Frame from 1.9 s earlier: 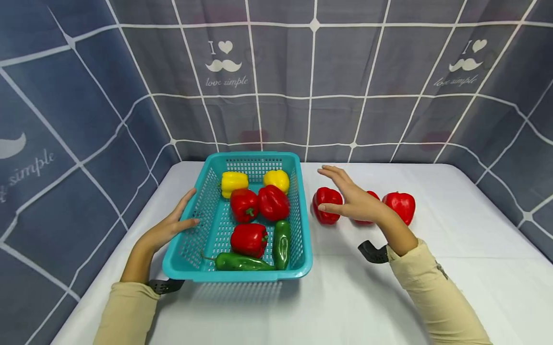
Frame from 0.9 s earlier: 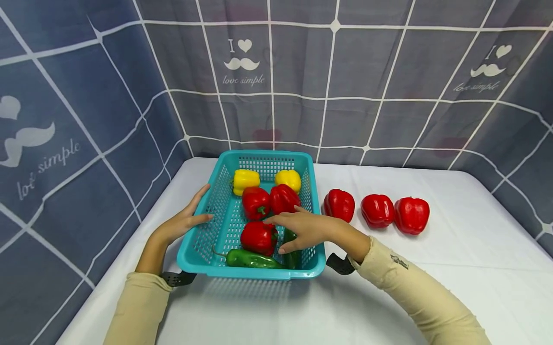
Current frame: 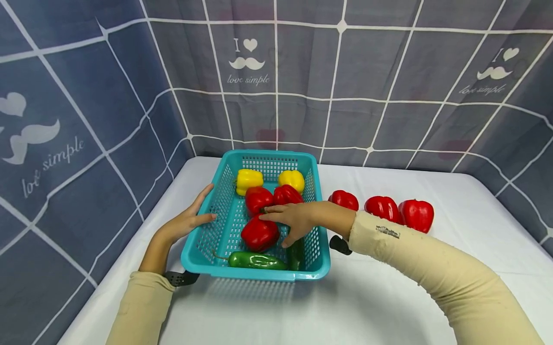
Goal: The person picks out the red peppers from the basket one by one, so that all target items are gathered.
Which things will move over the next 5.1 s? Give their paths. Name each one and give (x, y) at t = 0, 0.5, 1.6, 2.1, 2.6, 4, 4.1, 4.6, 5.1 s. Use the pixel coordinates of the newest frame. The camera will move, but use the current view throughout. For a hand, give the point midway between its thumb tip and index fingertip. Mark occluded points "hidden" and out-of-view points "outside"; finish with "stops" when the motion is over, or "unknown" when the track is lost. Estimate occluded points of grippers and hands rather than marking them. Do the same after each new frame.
red bell pepper: (260, 234) (256, 233) (243, 232) (245, 233) (251, 226) (321, 207) (323, 206) (332, 206) (344, 220)
right hand: (268, 235) (257, 235) (234, 236) (236, 237) (244, 230) (316, 207) (319, 207) (331, 207) (343, 222)

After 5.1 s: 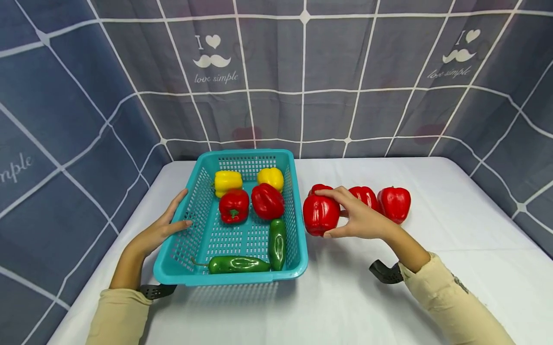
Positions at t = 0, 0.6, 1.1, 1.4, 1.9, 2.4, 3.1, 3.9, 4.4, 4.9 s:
red bell pepper: (321, 214) (323, 227) (322, 228) (323, 229) (323, 230) (325, 231) (325, 230) (315, 242) stops
right hand: (319, 216) (321, 233) (320, 235) (321, 236) (321, 237) (324, 236) (328, 232) (331, 227) (318, 205) (272, 181)

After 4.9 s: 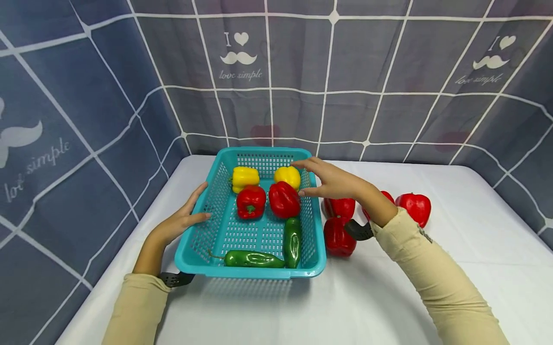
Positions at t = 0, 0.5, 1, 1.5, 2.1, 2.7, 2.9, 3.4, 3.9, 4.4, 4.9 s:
red bell pepper: (251, 202) (251, 202) (249, 204) (246, 208) (242, 217) (243, 225) (243, 227) (240, 230) (238, 225) (256, 206) (279, 204)
right hand: (292, 180) (243, 183) (245, 199) (247, 206) (242, 213) (241, 222) (240, 228) (236, 231) (235, 226) (254, 207) (278, 203)

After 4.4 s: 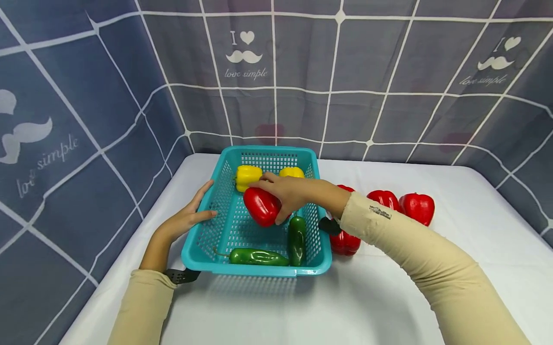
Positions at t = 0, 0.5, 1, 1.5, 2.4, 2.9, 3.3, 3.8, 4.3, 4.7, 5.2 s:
red bell pepper: (262, 205) (286, 203) (305, 197) (324, 195) (360, 209) (384, 218) (388, 226) (392, 236) stops
right hand: (261, 206) (285, 202) (303, 198) (321, 196) (362, 211) (383, 221) (389, 229) (392, 239) stops

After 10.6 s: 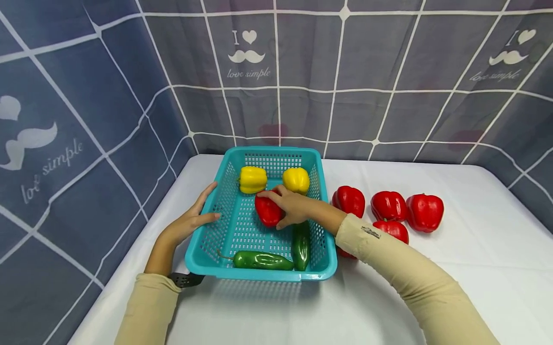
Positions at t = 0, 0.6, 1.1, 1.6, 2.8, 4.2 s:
red bell pepper: (270, 209) (271, 213) (279, 211) (298, 201) (356, 192) (439, 237)
right hand: (264, 212) (265, 217) (276, 216) (297, 205) (359, 196) (447, 244)

